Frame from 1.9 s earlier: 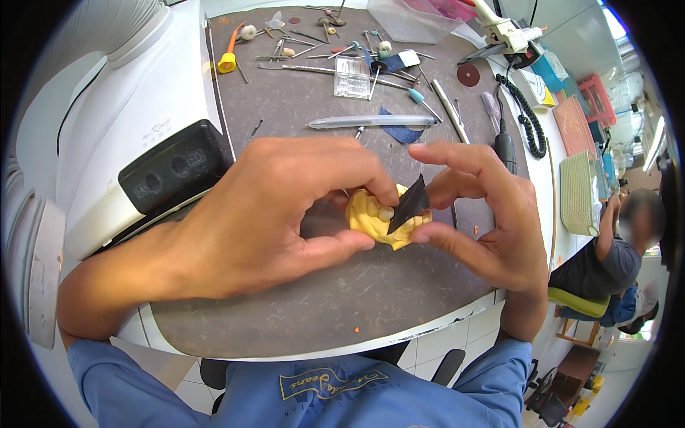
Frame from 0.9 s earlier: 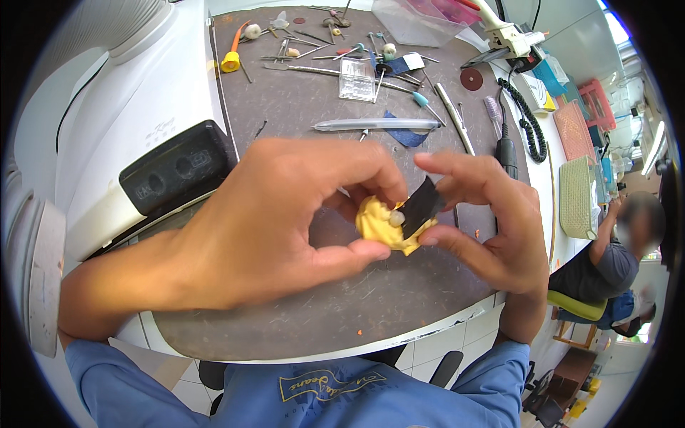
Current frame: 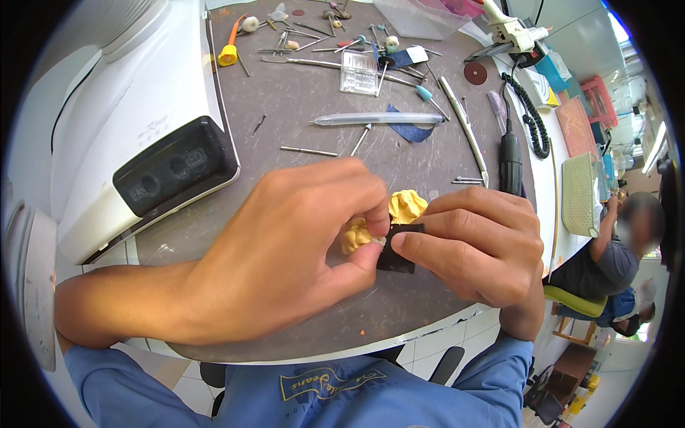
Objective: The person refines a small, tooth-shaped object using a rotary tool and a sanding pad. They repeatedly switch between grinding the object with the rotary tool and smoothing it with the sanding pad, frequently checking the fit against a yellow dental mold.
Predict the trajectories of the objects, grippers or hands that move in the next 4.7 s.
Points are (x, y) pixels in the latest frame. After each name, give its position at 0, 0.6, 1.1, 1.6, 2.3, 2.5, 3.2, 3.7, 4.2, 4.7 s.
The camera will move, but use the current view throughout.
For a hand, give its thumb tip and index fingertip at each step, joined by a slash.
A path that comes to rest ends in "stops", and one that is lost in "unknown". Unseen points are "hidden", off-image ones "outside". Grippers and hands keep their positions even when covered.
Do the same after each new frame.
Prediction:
yellow dental mold: (392, 218) (394, 219) (394, 220) (395, 223) (404, 235) stops
small tooth-shaped crown: (379, 241) (381, 244) (380, 245) (377, 246) (390, 219) (407, 229) (399, 296) (405, 301) stops
black square sanding pad: (399, 249) (399, 257) (398, 258) (407, 257) (411, 168) stops
black and silver rotary tool: (511, 169) (511, 169) (511, 169) (511, 169) (511, 169) (521, 195) (551, 387) (471, 384) (469, 378) (468, 377)
left hand: (357, 244)/(366, 228) (357, 249)/(364, 236) (353, 253)/(368, 236) (350, 254)/(363, 236) (363, 230)/(377, 209) (404, 246)/(412, 208) (390, 305)/(397, 284) (392, 302)/(399, 283) (391, 306)/(395, 288) (391, 306)/(395, 288)
right hand: (418, 262)/(404, 233) (425, 264)/(414, 233) (424, 258)/(417, 230) (430, 240)/(428, 232) (501, 173)/(529, 197) (485, 185)/(512, 211) (503, 366)/(488, 294) (387, 343)/(454, 332) (385, 346)/(449, 331) (385, 349)/(448, 332)

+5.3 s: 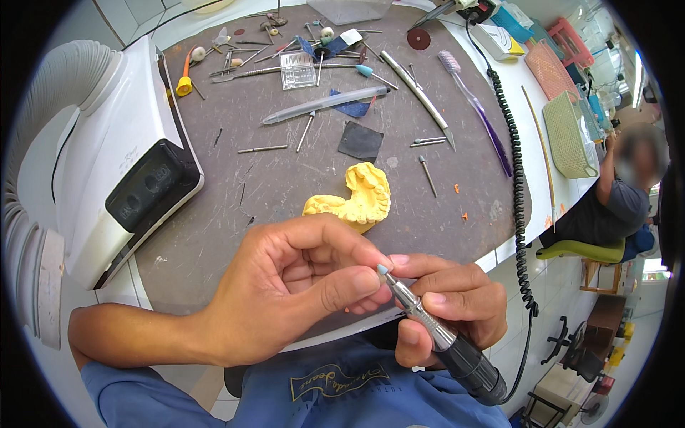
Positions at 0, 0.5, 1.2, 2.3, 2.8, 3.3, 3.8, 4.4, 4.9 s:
small tooth-shaped crown: (380, 276) (380, 277) (383, 275) (371, 263) stops
right hand: (373, 329)/(428, 298) (372, 329)/(427, 298) (387, 326)/(439, 297) (377, 324)/(434, 293) (368, 320)/(423, 294) (369, 321)/(426, 294) stops

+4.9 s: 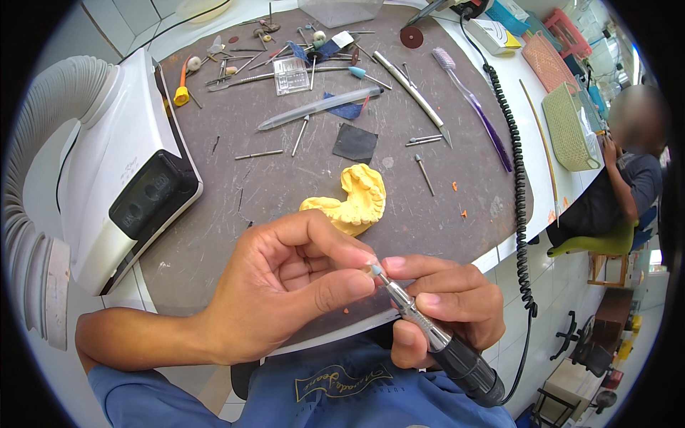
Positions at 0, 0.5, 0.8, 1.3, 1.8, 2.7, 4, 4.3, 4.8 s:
black and silver rotary tool: (446, 342) (448, 343) (445, 344) (444, 341) (448, 341) (443, 343) (463, 342) (542, 258) (455, 136)
left hand: (362, 286)/(352, 258) (361, 284)/(349, 259) (361, 285)/(350, 256) (362, 283)/(352, 254) (363, 281)/(354, 256) (362, 280)/(353, 254) (359, 280)/(353, 256) (349, 310)/(360, 297) (293, 273)/(277, 256)

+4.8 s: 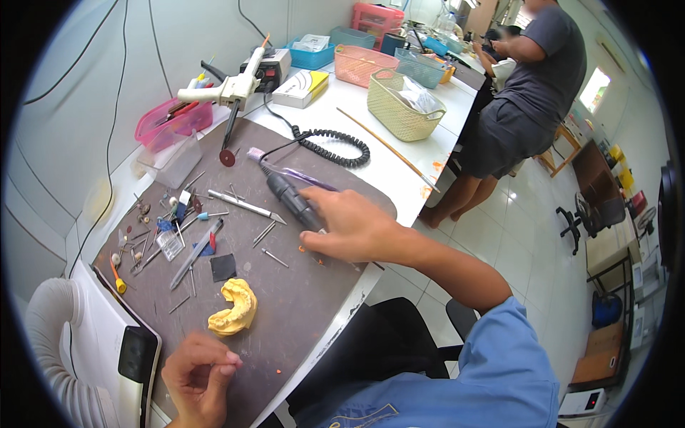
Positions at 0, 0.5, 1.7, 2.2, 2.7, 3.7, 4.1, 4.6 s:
yellow dental mold: (237, 309) (237, 309) (246, 304) (226, 301) (241, 314) (227, 318) (229, 322) (227, 324)
small tooth-shaped crown: hidden hidden hidden (284, 280) (284, 280) (233, 306) (232, 313) (232, 316)
black and silver rotary tool: (299, 205) (271, 182) (269, 199) stops
left hand: (230, 361)/(221, 356) (208, 344)/(205, 334) (241, 338)/(221, 306) (232, 346)/(229, 324) (254, 351)/(212, 307) (237, 343)/(211, 309) (239, 347)/(213, 309) (233, 346)/(212, 306)
right hand: (306, 235)/(303, 198) (276, 202)/(287, 179) (303, 278)/(287, 271) (280, 161)/(273, 156) (290, 183)/(285, 175) (241, 308)/(234, 299) (235, 312)/(232, 307) (235, 315)/(233, 309)

